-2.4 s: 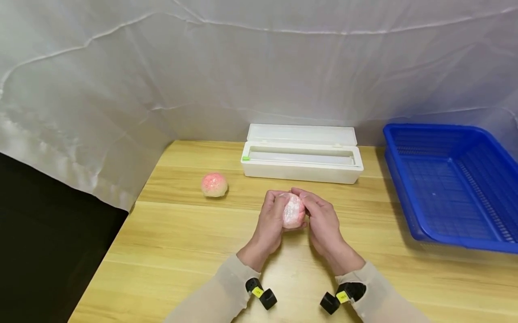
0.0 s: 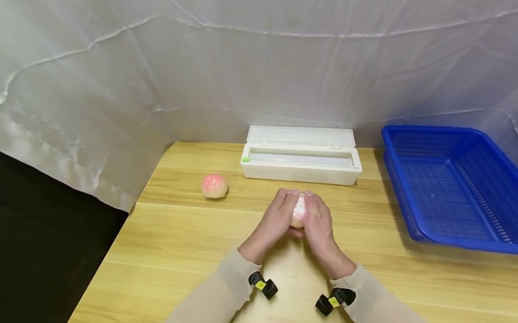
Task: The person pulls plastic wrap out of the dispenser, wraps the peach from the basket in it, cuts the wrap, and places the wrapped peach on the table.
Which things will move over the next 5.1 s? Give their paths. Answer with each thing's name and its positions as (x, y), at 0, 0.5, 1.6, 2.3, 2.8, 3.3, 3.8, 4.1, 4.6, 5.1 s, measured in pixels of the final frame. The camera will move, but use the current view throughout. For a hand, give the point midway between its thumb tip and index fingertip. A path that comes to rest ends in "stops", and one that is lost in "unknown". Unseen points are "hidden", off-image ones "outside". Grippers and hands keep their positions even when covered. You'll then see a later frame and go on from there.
plastic-wrapped pink and yellow peach: (298, 210) (296, 210) (296, 206) (301, 209) (296, 208) (297, 208) (294, 194) (291, 194) stops
left hand: (300, 194) (295, 188) (294, 185) (293, 185) (287, 181) (289, 183) (284, 180) (284, 182) (286, 183) (284, 180)
right hand: (306, 197) (304, 196) (301, 191) (305, 191) (297, 190) (299, 189) (296, 189) (293, 193) stops

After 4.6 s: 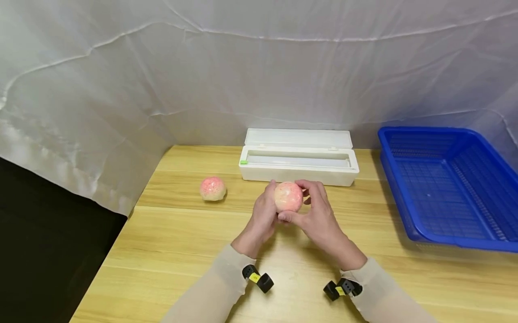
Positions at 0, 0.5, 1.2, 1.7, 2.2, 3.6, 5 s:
left hand: (284, 185) (281, 182) (285, 181) (287, 183) (283, 179) (291, 188) (289, 197)

